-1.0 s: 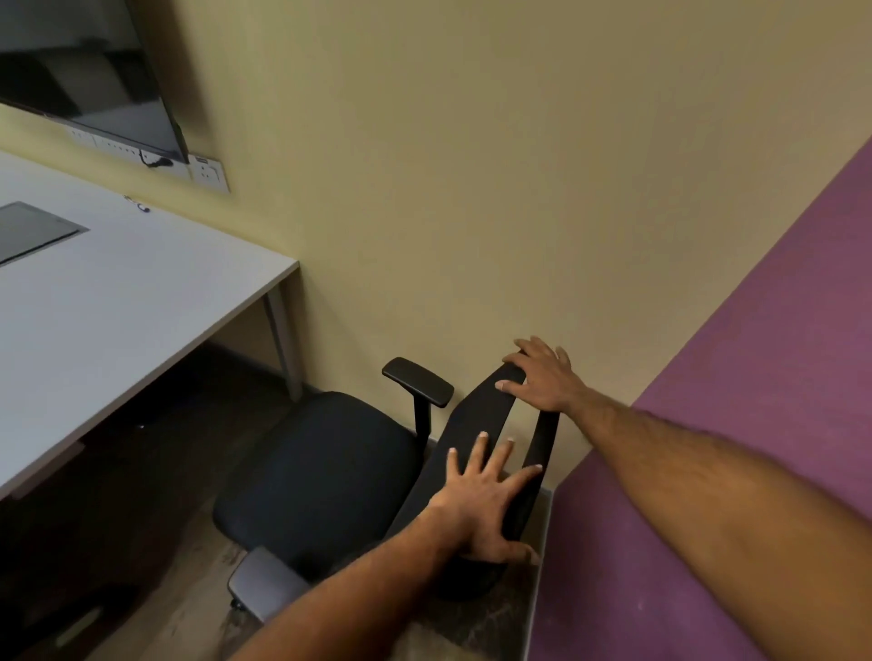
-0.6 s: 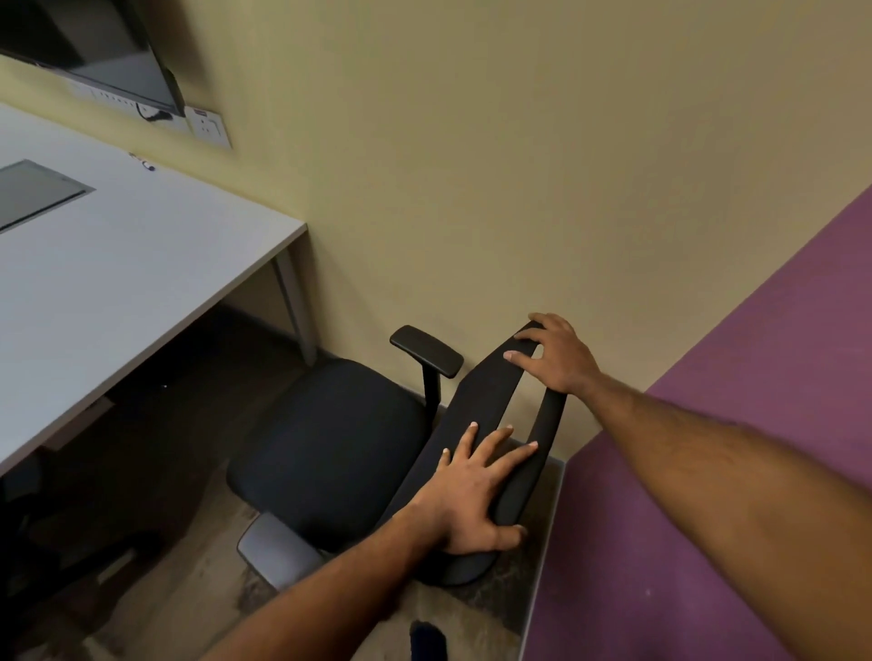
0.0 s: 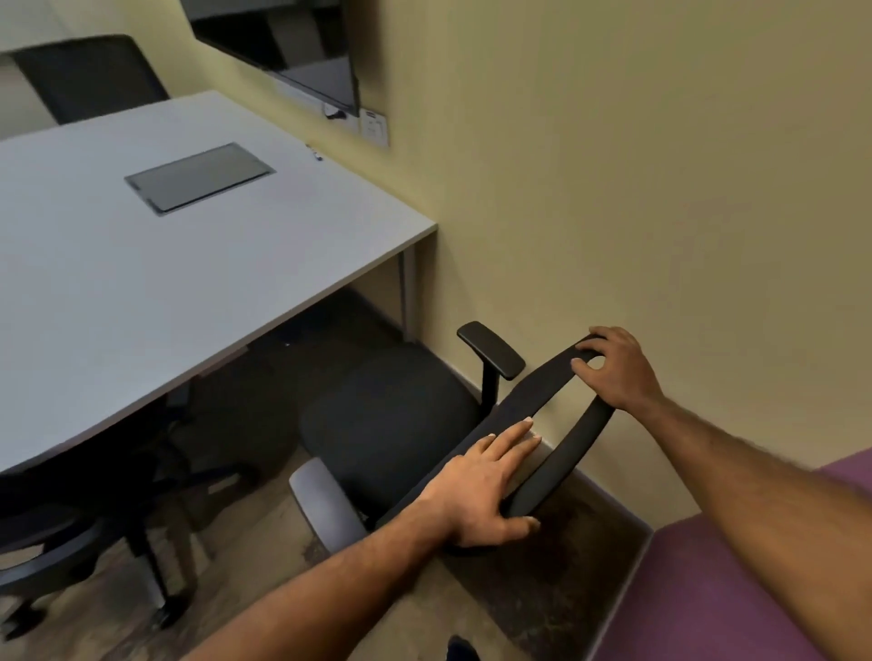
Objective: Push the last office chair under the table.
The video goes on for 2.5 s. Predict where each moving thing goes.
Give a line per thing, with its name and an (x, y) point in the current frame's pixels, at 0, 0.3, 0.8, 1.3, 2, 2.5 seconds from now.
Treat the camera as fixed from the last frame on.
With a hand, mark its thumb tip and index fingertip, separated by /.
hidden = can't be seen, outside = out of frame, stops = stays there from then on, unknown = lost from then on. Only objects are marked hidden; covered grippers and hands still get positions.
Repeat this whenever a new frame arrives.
black office chair with armrests: (450, 443) (405, 428) (360, 387) (327, 355) (322, 317) (309, 309)
left hand: (538, 523)/(539, 431) (478, 480)/(437, 412) (401, 424)/(356, 385) (339, 380)/(301, 355) (316, 310)/(275, 305) (259, 298)/(225, 295)
right hand: (574, 363)/(579, 352) (529, 349)/(533, 339) (482, 311)/(483, 306) (414, 287)/(426, 288) (368, 244)/(378, 245) (329, 259)/(334, 243)

